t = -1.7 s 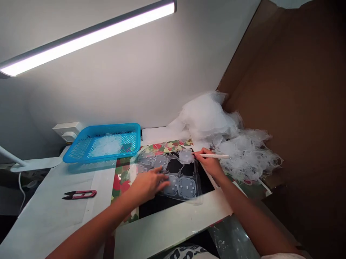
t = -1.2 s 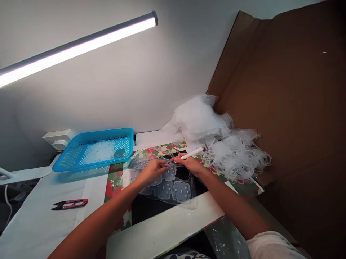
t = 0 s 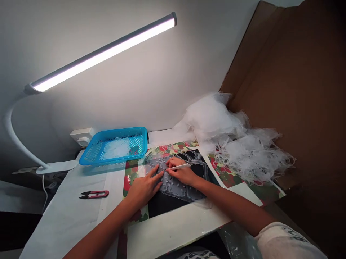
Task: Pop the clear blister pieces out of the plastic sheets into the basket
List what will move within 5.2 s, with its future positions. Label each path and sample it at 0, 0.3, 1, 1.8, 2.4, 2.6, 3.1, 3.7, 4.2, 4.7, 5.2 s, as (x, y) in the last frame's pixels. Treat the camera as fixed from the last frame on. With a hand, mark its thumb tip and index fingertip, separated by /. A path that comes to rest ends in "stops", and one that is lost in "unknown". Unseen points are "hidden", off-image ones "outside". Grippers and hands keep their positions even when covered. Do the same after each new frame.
white pen-shaped craft knife: (179, 167) (177, 168) (190, 162) (189, 153) (202, 165) (203, 181) (217, 161) (171, 169) (177, 169) (190, 161) (182, 149)
clear blister piece: hidden hidden (175, 155) (171, 173) (143, 150) (121, 144) hidden hidden hidden hidden hidden
clear blister piece: hidden hidden (156, 162) (156, 162) (156, 162) (156, 162) (156, 162) (156, 162) (161, 160) (164, 161) (163, 165)
left hand: (160, 182)/(163, 173) (159, 184)/(163, 175) (159, 186)/(163, 175) (167, 169)/(170, 168) (142, 144)/(143, 146) (124, 129)/(121, 134) (172, 202)/(172, 182) (160, 190)/(159, 176) (159, 190)/(159, 177) (164, 155)/(167, 164) (162, 165)/(161, 165)
right hand: (167, 169)/(172, 172) (166, 169)/(170, 172) (181, 156)/(180, 158) (176, 158)/(182, 162) (186, 161)/(189, 166) (193, 169)/(194, 172) (205, 154)/(206, 157) (160, 173)/(165, 175) (170, 159)/(169, 163) (172, 160)/(176, 164) (168, 155)/(173, 157)

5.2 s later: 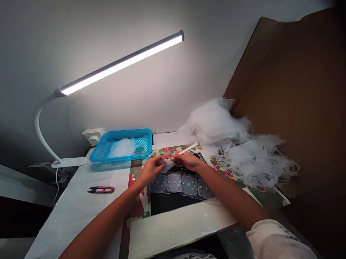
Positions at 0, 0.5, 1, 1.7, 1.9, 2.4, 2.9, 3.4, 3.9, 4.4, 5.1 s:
white pen-shaped craft knife: (185, 150) (181, 144) (195, 139) (222, 185) (217, 186) (217, 191) (248, 173) (229, 167) (219, 162) (236, 163) (204, 184)
clear plastic blister sheet: (182, 178) (181, 176) (182, 172) (179, 167) (179, 167) (179, 167) (178, 166) (180, 165) (180, 166) (184, 168) (182, 169)
clear blister piece: (167, 164) (160, 163) (134, 142) hidden hidden hidden hidden hidden hidden hidden hidden
clear blister piece: (205, 189) (205, 189) (205, 189) (205, 189) (205, 189) (205, 189) (217, 158) (222, 165) (223, 166) hidden hidden
left hand: (165, 166)/(165, 165) (158, 161)/(157, 165) (141, 138)/(136, 130) (185, 183)/(193, 176) (189, 197)/(197, 185) (186, 195)/(195, 186) (188, 193)/(194, 186) (201, 176)/(197, 175) (198, 177)/(196, 181) (176, 180)/(182, 179) (178, 191)/(185, 183)
right hand: (172, 155)/(176, 158) (171, 148)/(176, 150) (183, 140)/(185, 144) (204, 181)/(208, 186) (200, 184)/(204, 188) (200, 187)/(203, 191) (226, 164)/(229, 172) (211, 167)/(215, 173) (206, 165)/(211, 170) (215, 163)/(221, 169) (190, 181)/(194, 185)

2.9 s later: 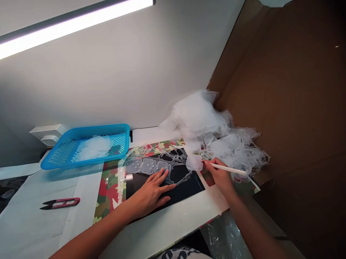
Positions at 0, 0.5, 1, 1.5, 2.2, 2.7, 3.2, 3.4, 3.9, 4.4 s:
white pen-shaped craft knife: (227, 169) (210, 164) (201, 159) (216, 160) (185, 183) (199, 170) (204, 176) (199, 159) (195, 156) (197, 157)
clear plastic blister sheet: (158, 165) (160, 165) (160, 166) (164, 168) (163, 168) (161, 166) (165, 166) (165, 164) (166, 164) (171, 166)
clear blister piece: (194, 163) (183, 176) (184, 179) hidden hidden hidden hidden hidden hidden hidden
clear blister piece: (164, 168) (164, 168) (164, 168) (164, 168) (164, 168) (176, 161) (174, 170) (174, 173) (174, 175) (160, 178)
left hand: (169, 195)/(175, 186) (182, 175)/(178, 174) (179, 177)/(177, 181) (155, 183)/(162, 181) (159, 193)/(166, 183) (155, 197)/(166, 184) (171, 161)/(170, 174) (172, 173)/(173, 173) (175, 172)/(174, 174) (158, 174)/(156, 180)
right hand: (207, 161)/(210, 168) (192, 165)/(196, 171) (187, 163)/(193, 167) (197, 160)/(202, 166) (171, 182)/(174, 185) (185, 161)/(183, 162) (182, 173)/(186, 179) (183, 163)/(188, 167) (179, 162)/(186, 165) (183, 161)/(188, 165)

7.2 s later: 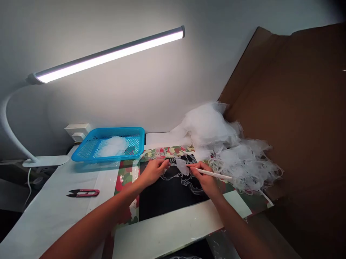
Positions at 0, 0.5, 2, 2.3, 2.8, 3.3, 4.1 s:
white pen-shaped craft knife: (212, 173) (196, 160) (170, 174) (169, 176) (171, 174) (167, 184) (189, 187)
clear blister piece: (183, 166) (175, 177) hidden hidden hidden hidden hidden
clear blister piece: (158, 166) (158, 166) (158, 166) (158, 166) (158, 166) (159, 167) (160, 189)
left hand: (171, 163)/(170, 173) (175, 172)/(174, 172) (155, 182)/(159, 176) (155, 182)/(159, 176) (155, 182)/(158, 175) (153, 184)/(158, 177) (168, 174)/(165, 181)
right hand: (192, 168)/(194, 174) (181, 164)/(187, 169) (160, 173)/(162, 176) (160, 173)/(161, 177) (160, 172)/(163, 176) (160, 174)/(159, 178) (170, 183)/(174, 188)

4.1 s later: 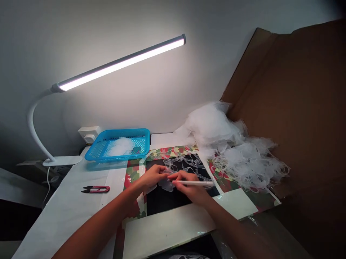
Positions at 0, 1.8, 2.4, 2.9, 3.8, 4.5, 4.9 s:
white pen-shaped craft knife: (194, 183) (276, 139) (215, 137) (214, 129) hidden (224, 180) (278, 152)
clear plastic blister sheet: (188, 166) (250, 158) hidden hidden hidden hidden hidden
clear plastic blister sheet: hidden hidden (208, 122) (209, 121) hidden (189, 187) (209, 195)
clear blister piece: (167, 183) (153, 157) hidden hidden hidden hidden hidden
left hand: (173, 171)/(171, 178) (153, 147)/(153, 150) (142, 133)/(141, 132) (178, 150)/(178, 152) (174, 179)/(175, 169) (157, 193)/(160, 192) (124, 160)/(124, 163)
right hand: (176, 179)/(179, 184) (257, 133)/(264, 141) (210, 131)/(209, 128) (211, 124)/(211, 124) unknown

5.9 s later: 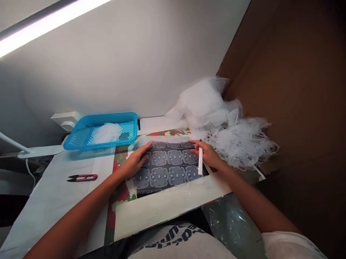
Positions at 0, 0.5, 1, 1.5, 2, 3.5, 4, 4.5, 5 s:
white pen-shaped craft knife: (201, 160) (207, 186) (237, 208) (210, 162) (202, 192) (201, 156) (209, 152) (212, 147) (197, 139)
clear plastic blister sheet: (169, 167) (166, 165) (168, 189) (168, 184) (167, 184) hidden (166, 178) stops
clear blister piece: hidden hidden hidden (187, 148) (187, 148) (187, 148) (190, 142) (188, 150) (188, 155)
left hand: (151, 154)/(154, 144) (133, 187)/(141, 176) (132, 207)/(135, 208) (142, 154)/(147, 148) (152, 193)/(161, 174) unknown
right hand: (191, 149)/(195, 151) (198, 187)/(191, 172) (205, 199)/(205, 195) (199, 151)/(203, 152) (189, 181)/(195, 179) (188, 159)/(189, 161) (196, 145)/(193, 147) (194, 149)/(197, 153) (185, 146)/(191, 148)

